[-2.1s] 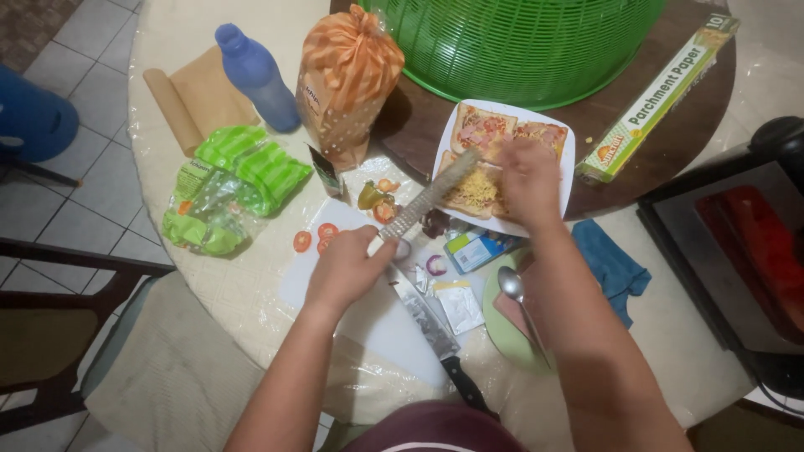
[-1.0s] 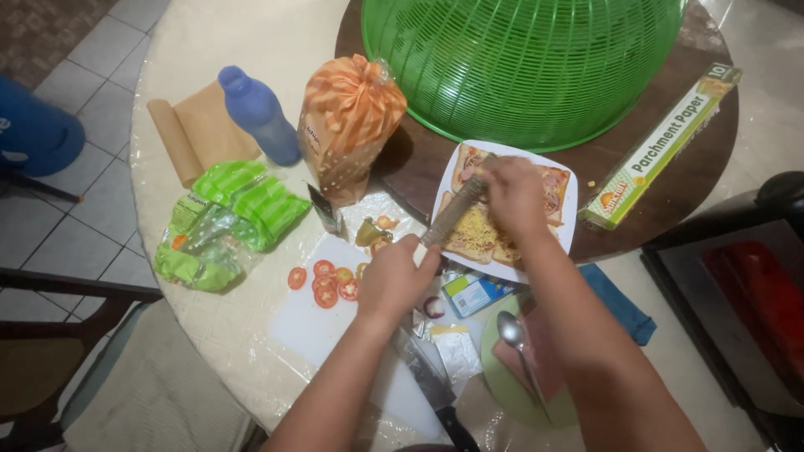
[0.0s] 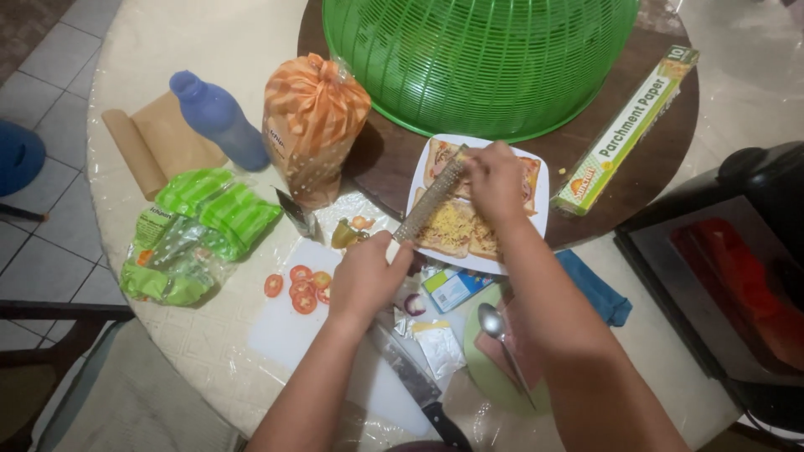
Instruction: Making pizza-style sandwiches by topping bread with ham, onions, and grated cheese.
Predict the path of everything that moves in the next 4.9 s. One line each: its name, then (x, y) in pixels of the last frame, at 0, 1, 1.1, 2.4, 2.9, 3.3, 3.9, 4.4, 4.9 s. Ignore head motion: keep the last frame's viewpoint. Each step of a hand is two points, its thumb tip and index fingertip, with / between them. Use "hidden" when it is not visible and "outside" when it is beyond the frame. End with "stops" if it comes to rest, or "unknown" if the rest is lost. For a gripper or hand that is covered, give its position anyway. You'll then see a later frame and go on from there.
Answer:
long metal grater with white handle: (426, 206) (421, 210) (417, 200) (429, 202) (438, 205) (445, 196) (436, 213) (433, 208) (433, 207)
small yellow cheese chunk: hidden hidden hidden (482, 134) (479, 155) (501, 140) hidden hidden hidden
left hand: (408, 243)/(390, 256) (407, 242)/(389, 255) (406, 239)/(386, 253) (409, 243)/(391, 256) (422, 241)/(404, 253) (423, 239)/(404, 253) (427, 243)/(407, 251) (416, 241)/(396, 257) (416, 245)/(397, 253)
right hand: (460, 164)/(459, 157) (457, 156)/(454, 148) (452, 159)/(448, 150) (481, 142)/(478, 133) (476, 161)/(481, 150) (490, 163)/(489, 154) (470, 168)/(472, 158) (466, 164)/(468, 155) (474, 161)/(475, 153)

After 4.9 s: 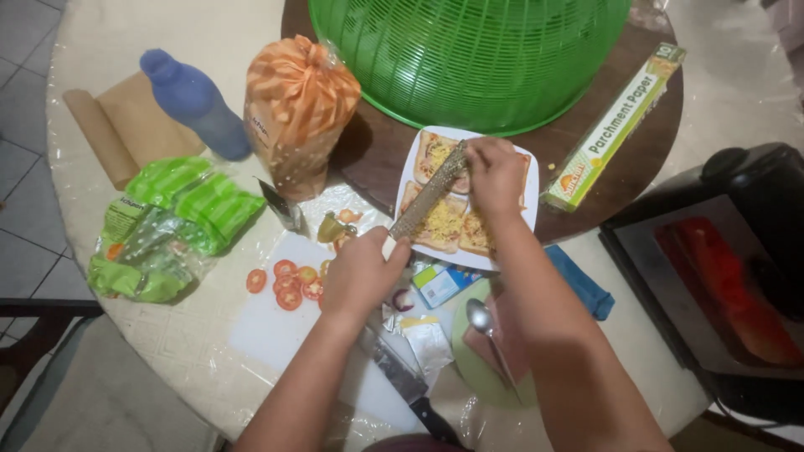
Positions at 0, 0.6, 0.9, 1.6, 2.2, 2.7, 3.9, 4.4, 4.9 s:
long metal grater with white handle: (425, 201) (426, 201) (423, 200) (413, 183) (403, 186) (406, 185) (427, 198) stops
left hand: (406, 239)/(387, 247) (410, 237)/(391, 246) (408, 237)/(392, 244) (388, 222)/(369, 232) (379, 223)/(361, 236) (380, 225)/(361, 236) (406, 237)/(387, 248) stops
right hand: (466, 155)/(466, 147) (465, 155)/(466, 147) (461, 157)/(460, 150) (482, 137)/(482, 130) (447, 142)/(444, 136) (464, 134)/(462, 128) (471, 155)/(467, 150) (464, 163)/(460, 153) (464, 153)/(457, 147)

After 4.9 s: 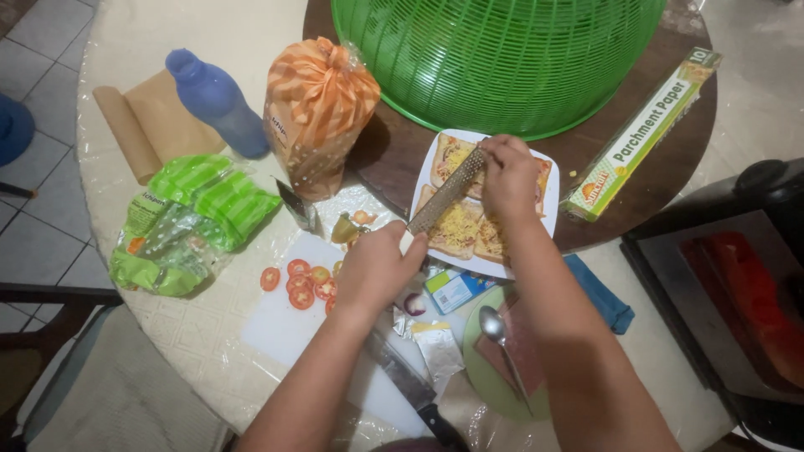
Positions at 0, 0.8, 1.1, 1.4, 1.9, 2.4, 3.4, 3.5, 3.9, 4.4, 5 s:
long metal grater with white handle: (441, 201) (481, 203) (500, 209) (497, 215) (493, 215) (488, 215) (482, 211) (486, 214) (488, 207) stops
left hand: (423, 238)/(403, 248) (455, 241)/(436, 246) (476, 247)/(453, 252) (476, 250)/(454, 254) (474, 249)/(453, 254) (470, 245)/(446, 255) (464, 243)/(443, 250) (467, 245)/(445, 250) (473, 239)/(450, 251) stops
right hand: (484, 156)/(476, 150) (546, 165)/(543, 156) (546, 176)/(549, 166) (536, 178)/(532, 168) (532, 178)/(526, 167) (537, 196)/(524, 171) (526, 195)/(522, 168) (533, 193)/(525, 168) (511, 210)/(497, 173) (514, 207)/(513, 162) (512, 200)/(510, 161)

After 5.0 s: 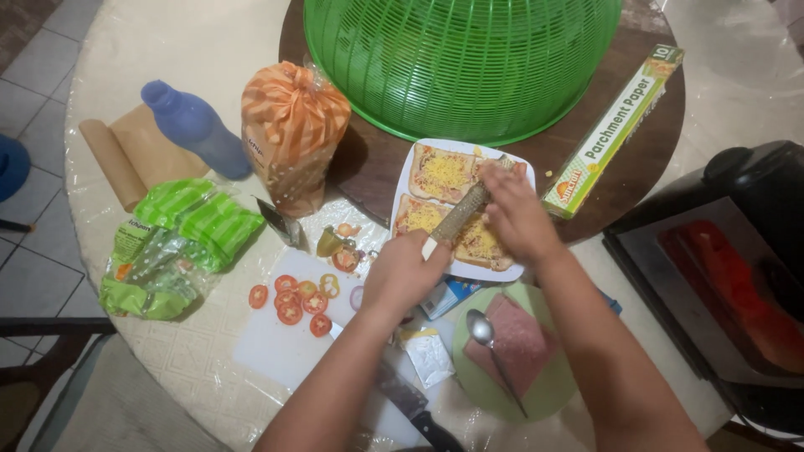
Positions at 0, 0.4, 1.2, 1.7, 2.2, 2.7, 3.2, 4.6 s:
long metal grater with white handle: (462, 211) (462, 213) (449, 217) (471, 204) (480, 208) (477, 208) (471, 211) (473, 202)
left hand: (448, 245)/(429, 255) (448, 247)/(429, 258) (425, 254)/(411, 264) (448, 241)/(426, 250) (464, 243)/(443, 256) (459, 247)/(438, 256) (455, 247)/(434, 259) (451, 240)/(431, 252)
right hand: (490, 203)/(485, 165) (490, 200)/(483, 169) (486, 155)/(484, 160) (522, 165)/(512, 152) (520, 206)/(500, 163) (519, 207)/(507, 160) (519, 205)/(502, 157) (539, 191)/(537, 144)

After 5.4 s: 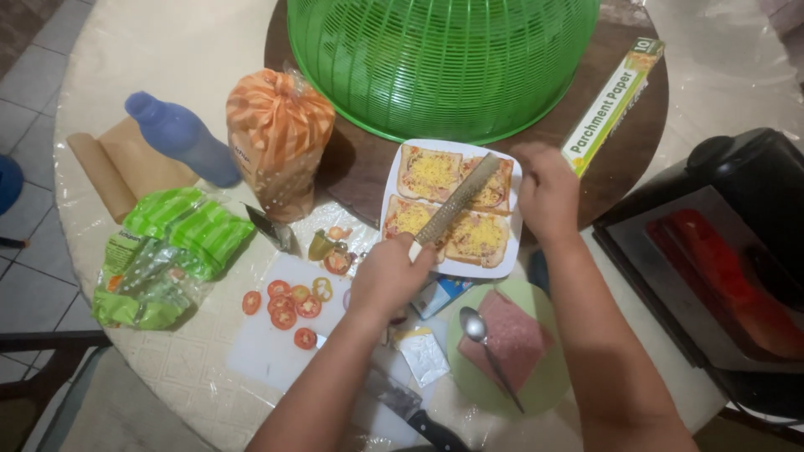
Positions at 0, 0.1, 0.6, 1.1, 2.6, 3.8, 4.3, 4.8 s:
long metal grater with white handle: (454, 206) (458, 207) (410, 221) (348, 314) (385, 298) (400, 302) (402, 299) (427, 304)
cheese block in foil wrapper: (422, 355) (422, 355) (422, 355) (404, 362) (400, 374) (392, 403) stops
left hand: (434, 247)/(416, 256) (435, 247)/(416, 256) (378, 270)/(364, 279) (325, 377)/(317, 362) (386, 373)/(373, 355) (391, 383)/(380, 365) (394, 380)/(381, 357) (400, 377)/(387, 361)
right hand: (525, 179)/(511, 157) (524, 178)/(511, 157) (480, 238)/(463, 223) (395, 371)/(406, 328) (394, 376)/(399, 348) (406, 382)/(408, 381) stops

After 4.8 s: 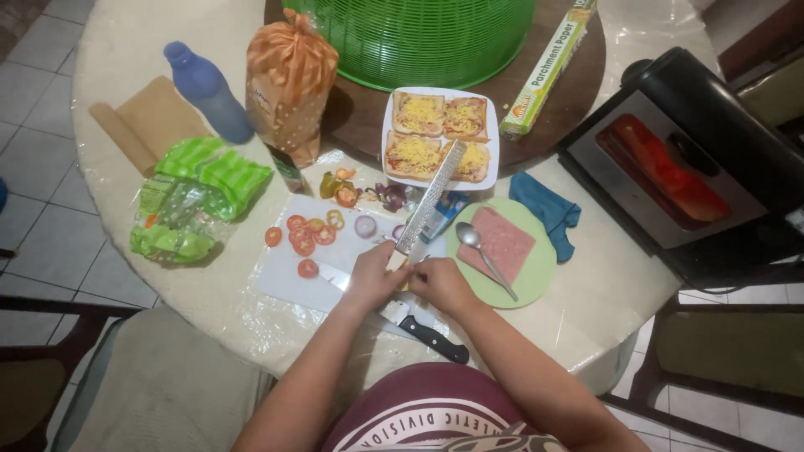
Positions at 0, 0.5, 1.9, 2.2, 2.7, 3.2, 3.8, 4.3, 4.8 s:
long metal grater with white handle: (427, 203) (426, 210) (389, 189) (387, 201) (376, 204) (384, 207) (397, 209) (387, 208) (365, 216)
cheese block in foil wrapper: (403, 286) (415, 279) (396, 272) (402, 272) (397, 260) (401, 265) stops
small yellow cheese piece: hidden hidden hidden hidden hidden hidden hidden (405, 256) (425, 239)
left hand: (411, 267)/(397, 258) (400, 273)/(394, 253) (391, 263)/(389, 250) (399, 261)/(386, 247) (389, 268)/(376, 262) (380, 273)/(369, 262) (383, 281)/(375, 268) stops
right hand: (412, 281)/(415, 278) (426, 251)/(429, 245) (414, 252)/(403, 251) (412, 249)/(406, 248) (419, 247)/(410, 246) (421, 253)/(424, 238) (398, 277)/(395, 257) (397, 269)/(402, 249) (419, 245)/(421, 232)

